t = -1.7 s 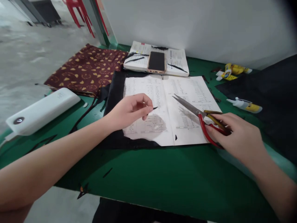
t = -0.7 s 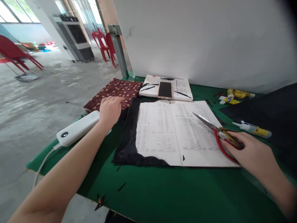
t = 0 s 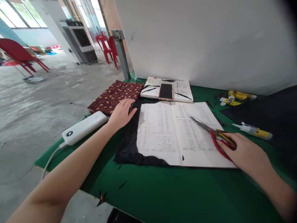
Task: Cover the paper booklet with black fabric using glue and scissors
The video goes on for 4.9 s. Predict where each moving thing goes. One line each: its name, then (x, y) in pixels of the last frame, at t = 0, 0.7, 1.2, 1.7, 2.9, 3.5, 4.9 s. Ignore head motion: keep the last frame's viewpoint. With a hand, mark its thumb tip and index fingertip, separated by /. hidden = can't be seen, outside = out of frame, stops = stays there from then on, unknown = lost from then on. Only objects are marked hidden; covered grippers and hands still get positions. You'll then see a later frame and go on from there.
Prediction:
scissors with red and yellow handles: (213, 133) (216, 130) (244, 135) stops
white glue bottle with yellow label: (254, 131) (254, 131) (254, 131) (254, 131) hidden (191, 131) (206, 132)
open paper booklet with black fabric cover: (175, 132) (175, 132) (175, 132) (175, 132) (175, 132) (175, 132) (193, 134)
left hand: (136, 109)/(135, 102) (145, 119)/(144, 110) (146, 138)/(146, 117) (145, 151)/(144, 129) (180, 167)/(194, 157) (191, 172)/(201, 159) (206, 180)/(221, 173)
right hand: (219, 140)/(222, 137) (218, 144)/(221, 130) (198, 161)/(194, 139) (197, 162)/(195, 139) unknown

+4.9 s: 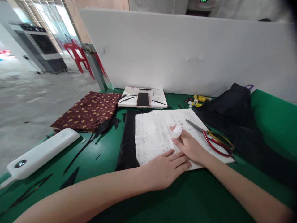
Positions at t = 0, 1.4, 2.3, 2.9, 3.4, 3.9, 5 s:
white glue bottle with yellow label: (176, 133) (135, 165) (123, 168) (127, 170) (134, 165) (134, 163) (174, 138)
left hand: (181, 175)/(191, 166) (146, 138)/(146, 128) (146, 138)/(146, 128) (146, 138)/(146, 128) (146, 138)/(146, 128) (146, 138)/(146, 128) (127, 131)/(127, 126)
right hand: (174, 138)/(170, 128) (134, 176)/(139, 169) (122, 181)/(128, 172) (124, 182)/(134, 174) (132, 175)/(140, 168) (132, 177)/(139, 166) (175, 142)/(174, 143)

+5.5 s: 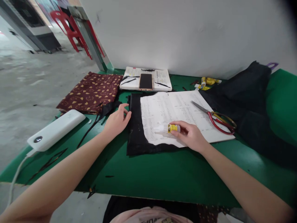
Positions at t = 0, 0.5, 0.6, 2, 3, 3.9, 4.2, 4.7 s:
white glue bottle with yellow label: (170, 128) (170, 125) (169, 125) (168, 133) (165, 142) (163, 144) (165, 142) (170, 131)
left hand: (130, 112)/(128, 105) (132, 110)/(127, 117) (132, 111)/(127, 117) (146, 127)/(147, 129) (146, 127)/(145, 128) (141, 126)/(142, 128) (139, 124)/(139, 126) (143, 124)/(145, 124)
right hand: (171, 131)/(169, 125) (171, 129)/(168, 123) (171, 128)/(168, 123) (170, 133)/(167, 138) (168, 147)/(166, 138) (166, 148)/(166, 140) (167, 146)/(167, 138) (170, 135)/(171, 128)

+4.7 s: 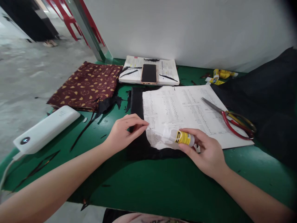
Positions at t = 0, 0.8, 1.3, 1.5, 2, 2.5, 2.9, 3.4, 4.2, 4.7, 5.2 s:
left hand: (146, 127)/(148, 126) (149, 136)/(152, 136) (148, 137)/(147, 139) (147, 137)/(145, 140) (144, 137)/(145, 140) (144, 134)/(144, 136) (150, 140)/(152, 137) (149, 137)/(148, 139) (143, 136)/(143, 139) (137, 118)/(138, 117) (123, 105)/(128, 103)
right hand: (179, 143)/(180, 133) (179, 143)/(175, 135) (179, 143)/(174, 136) (178, 144)/(173, 137) (178, 143)/(173, 137) (181, 140)/(174, 135) (183, 138)/(175, 135) (181, 138)/(175, 135) (179, 140)/(172, 140) (187, 133)/(179, 139) (189, 130)/(184, 140)

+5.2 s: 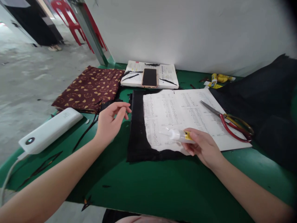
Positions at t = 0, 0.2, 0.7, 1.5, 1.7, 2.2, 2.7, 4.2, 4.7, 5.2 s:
white glue bottle with yellow label: (183, 136) (185, 134) (185, 134) (181, 137) (180, 137) (170, 133) (161, 129) (159, 133) (161, 138) (158, 134)
left hand: (125, 107)/(130, 105) (121, 104)/(124, 105) (121, 104)/(125, 105) (136, 120)/(137, 120) (144, 132)/(148, 129) (147, 145)/(151, 146) (144, 143)/(149, 145) (144, 143)/(147, 146) stops
right hand: (188, 131)/(182, 142) (189, 129)/(186, 143) (190, 130)/(188, 142) (184, 137)/(180, 134) (181, 140)/(179, 132) (171, 131)/(173, 133) (160, 128)/(163, 130) (155, 137)/(161, 135) (151, 147)/(159, 141) (150, 137)/(159, 139)

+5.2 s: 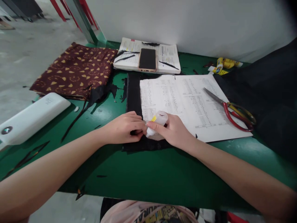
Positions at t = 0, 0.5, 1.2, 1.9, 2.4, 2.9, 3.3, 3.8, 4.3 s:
white glue bottle with yellow label: (156, 123) (157, 124) (166, 117) (173, 110) (173, 110) (173, 109) (173, 109) (167, 115) (146, 120)
left hand: (141, 131)/(143, 135) (140, 132)/(143, 136) (147, 135)/(147, 130) (142, 138)/(148, 136) (140, 143)/(147, 136) (140, 145)/(148, 135) (138, 123)/(141, 122) (131, 141)/(125, 140) (124, 148)/(122, 142)
right hand: (147, 126)/(158, 128) (149, 124)/(160, 129) (162, 110)/(171, 124) (169, 101)/(178, 115) (170, 100)/(178, 114) (171, 100)/(177, 113) (172, 99)/(179, 114) (163, 110)/(163, 117) (139, 118)/(148, 126)

